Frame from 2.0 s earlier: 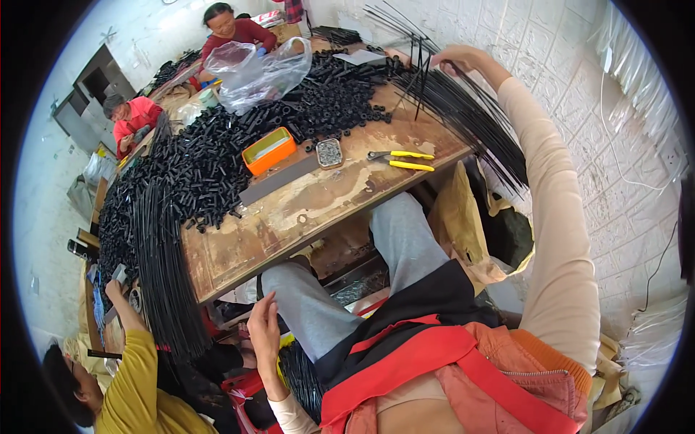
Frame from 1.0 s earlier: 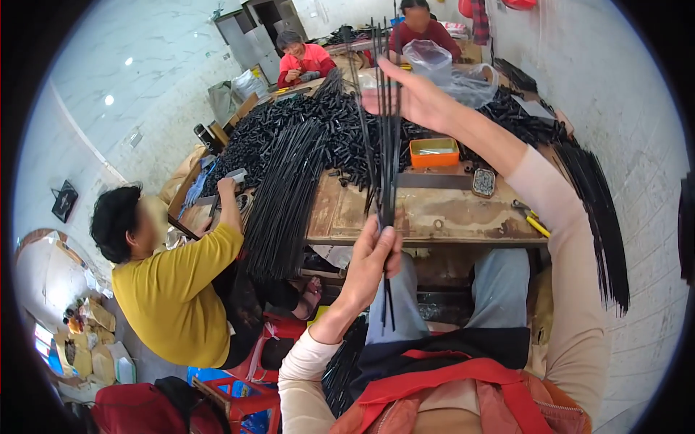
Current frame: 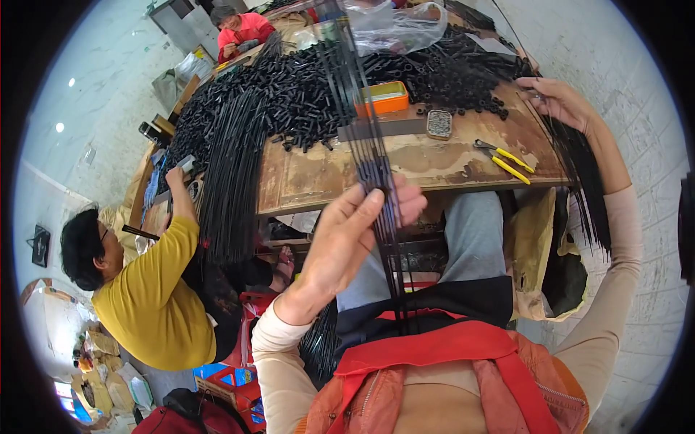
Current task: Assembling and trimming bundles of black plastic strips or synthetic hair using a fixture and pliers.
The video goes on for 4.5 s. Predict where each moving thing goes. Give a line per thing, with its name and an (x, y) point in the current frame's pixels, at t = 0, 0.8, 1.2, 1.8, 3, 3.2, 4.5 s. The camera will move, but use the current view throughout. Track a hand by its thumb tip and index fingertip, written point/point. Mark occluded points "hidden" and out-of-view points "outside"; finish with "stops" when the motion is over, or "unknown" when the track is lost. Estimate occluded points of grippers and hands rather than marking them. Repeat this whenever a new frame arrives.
bundle of thin black rods: (375, 179) (377, 167) (375, 130) (392, 171) (385, 130) (385, 135) (387, 159)
left hand: (379, 189)/(399, 176) (372, 164)/(402, 161) (345, 130)/(387, 128) (377, 183)/(384, 178) (404, 180)/(391, 130) (399, 170)/(396, 133) (381, 138)/(387, 128)
right hand: (535, 81)/(522, 83) (379, 63)/(339, 102) (368, 132)/(353, 123) (391, 198)/(384, 188) (392, 100)/(390, 98) (388, 99)/(387, 98) (438, 155)/(394, 128)

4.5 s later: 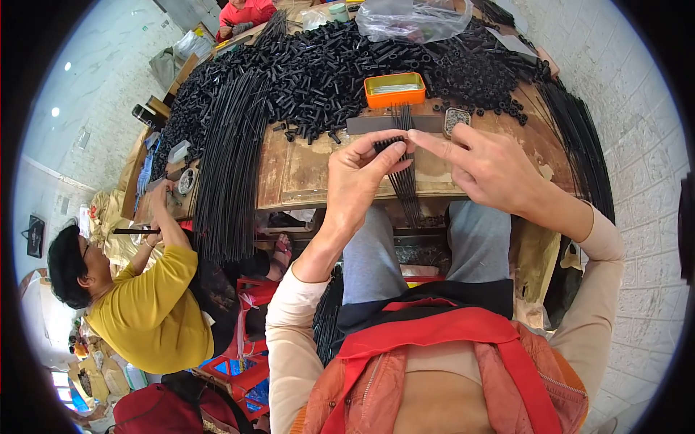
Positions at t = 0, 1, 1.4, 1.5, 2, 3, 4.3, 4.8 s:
thin silver wire: (415, 132) (420, 145) (414, 144) (395, 148) (379, 175) (375, 199) hidden (378, 197)
left hand: (398, 145)/(404, 133) (405, 155)/(410, 139) (403, 157)/(408, 139) (405, 157)/(411, 140) (411, 207)/(420, 173) (415, 208)/(428, 171) unknown
right hand: (459, 167)/(416, 136) (458, 159)/(439, 138) (461, 156)/(436, 134) (462, 155)/(435, 131) (441, 118)/(437, 116) (421, 111)/(419, 108) (431, 108)/(428, 104) (421, 106)/(417, 103)

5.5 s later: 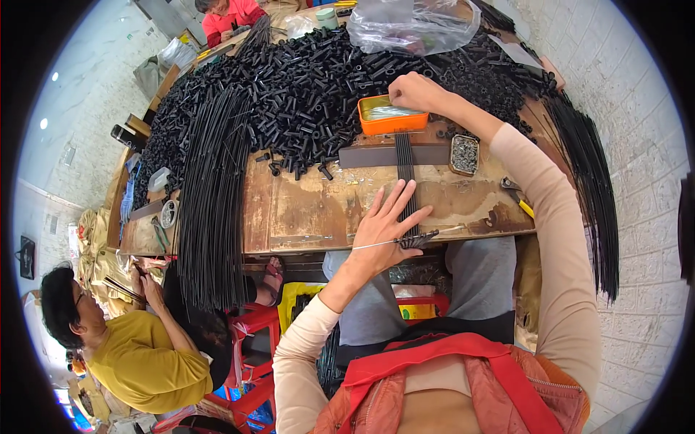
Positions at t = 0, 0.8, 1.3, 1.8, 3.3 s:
bundle of thin black rods: (407, 195) (407, 245) stops
thin silver wire: (404, 239) (400, 357) stops
left hand: (417, 250)/(432, 208) (394, 245)/(428, 218) (399, 246)/(428, 218) (394, 245)/(428, 218) (402, 245)/(429, 218)
right hand: (399, 102)/(398, 101) (430, 144)/(415, 136) (426, 142)/(412, 135) (426, 143)/(411, 137) (437, 138)/(431, 136)

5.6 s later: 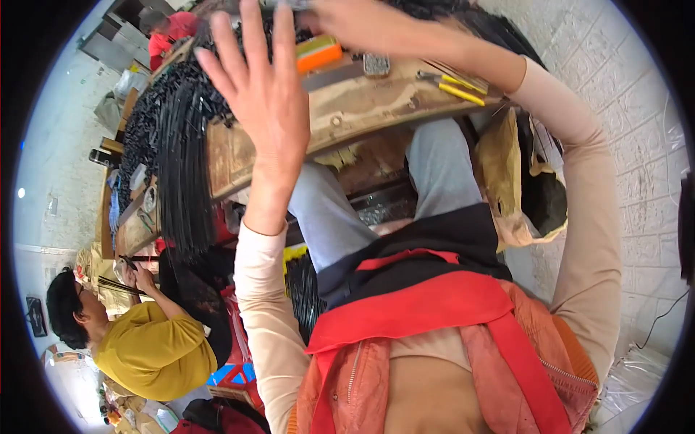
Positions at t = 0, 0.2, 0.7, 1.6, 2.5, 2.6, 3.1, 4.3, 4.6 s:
bundle of thin black rods: hidden (372, 119) (366, 155) (362, 151) (366, 147) (362, 147) (362, 146) (410, 256) (410, 261)
thin silver wire: hidden (382, 178) (384, 230) hidden hidden hidden hidden hidden (356, 167)
black plastic sleeve: hidden hidden hidden hidden (270, 97) (297, 75) hidden (292, 161) (315, 170)
black plastic flanged cap: hidden hidden hidden hidden (266, 102) (292, 80) hidden (282, 180) (295, 193)
left hand: (288, 71)/(290, 37) (362, 120)/(357, 94) (389, 220)/(388, 218) (257, 85)/(259, 85) (269, 96)/(266, 92) (301, 80)/(301, 74) (292, 85)/(292, 81) (296, 160)/(300, 158) (311, 175)/(320, 169)
right hand: (305, 36)/(321, 36) (344, 16)/(348, 52) (365, 165)/(364, 184) (359, 153)/(352, 159) (361, 149)/(353, 154) (360, 151)/(352, 155) (359, 149)/(350, 156) (357, 203)/(355, 206) (358, 204)/(358, 206)

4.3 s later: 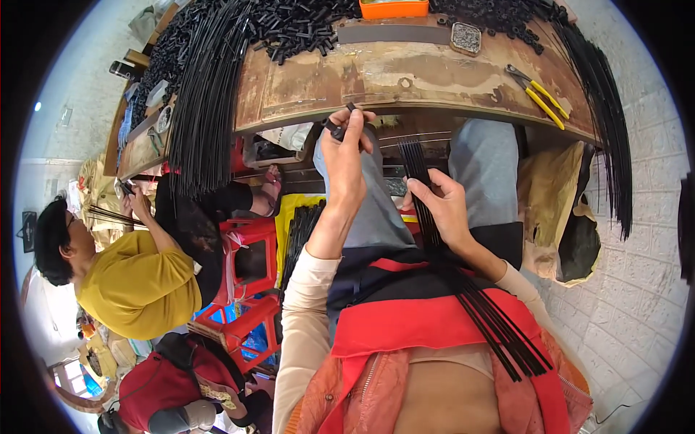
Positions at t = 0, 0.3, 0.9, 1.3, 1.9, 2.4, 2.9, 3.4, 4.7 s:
black plastic sleeve: (353, 112) (377, 131) (383, 135) (382, 133) (378, 135) (386, 135) stops
black plastic flanged cap: (335, 129) (346, 148) (350, 152) (348, 153) (344, 153) (348, 151) (348, 152) (345, 167) (355, 164)
left hand: (359, 112)/(364, 111) (372, 135)/(382, 130) (375, 138)/(385, 130) (377, 139)/(372, 118) (374, 141)/(370, 120) (380, 141)/(383, 132) (382, 144)/(384, 133) (387, 155)/(388, 138) (383, 157)/(389, 141)

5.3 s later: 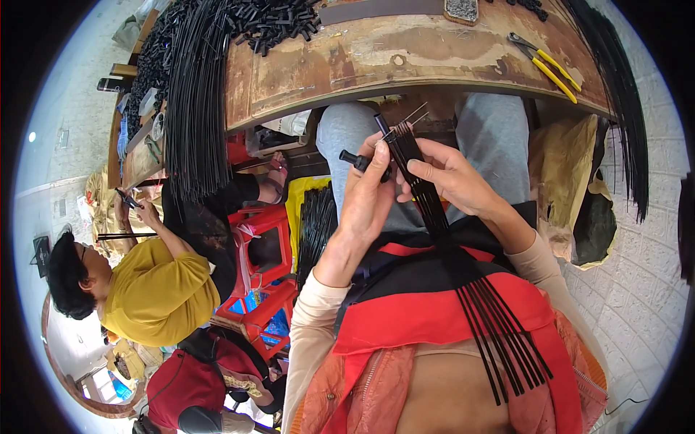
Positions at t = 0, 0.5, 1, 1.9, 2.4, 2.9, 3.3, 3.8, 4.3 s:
bundle of thin black rods: (451, 258) (451, 256) (451, 257) (453, 257) (451, 258) (448, 258) (449, 255) (391, 148) (373, 153)
thin silver wire: (406, 128) (401, 131) (401, 131) (406, 131) (405, 131) (403, 130) (403, 131) (408, 107) (397, 105)
thin silver wire: (404, 120) (400, 123) (401, 122) (405, 123) (404, 124) (403, 126) (403, 128) (405, 102) (394, 103)
black plastic sleeve: (383, 127) (378, 127) (372, 122) (379, 120) (377, 122) (375, 124) (375, 128) (363, 99) (350, 107)
black plastic flanged cap: (354, 159) (361, 102) (354, 97) (365, 96) (363, 98) (361, 101) (360, 102) (347, 75) (329, 79)
left hand: (380, 143)/(396, 128) (366, 116)/(395, 103) (364, 110)/(372, 100) (374, 118)/(374, 96) (381, 148)/(371, 134) (374, 149)/(358, 128) (376, 147)/(356, 102) (372, 140)/(363, 113) (359, 135)/(352, 104)

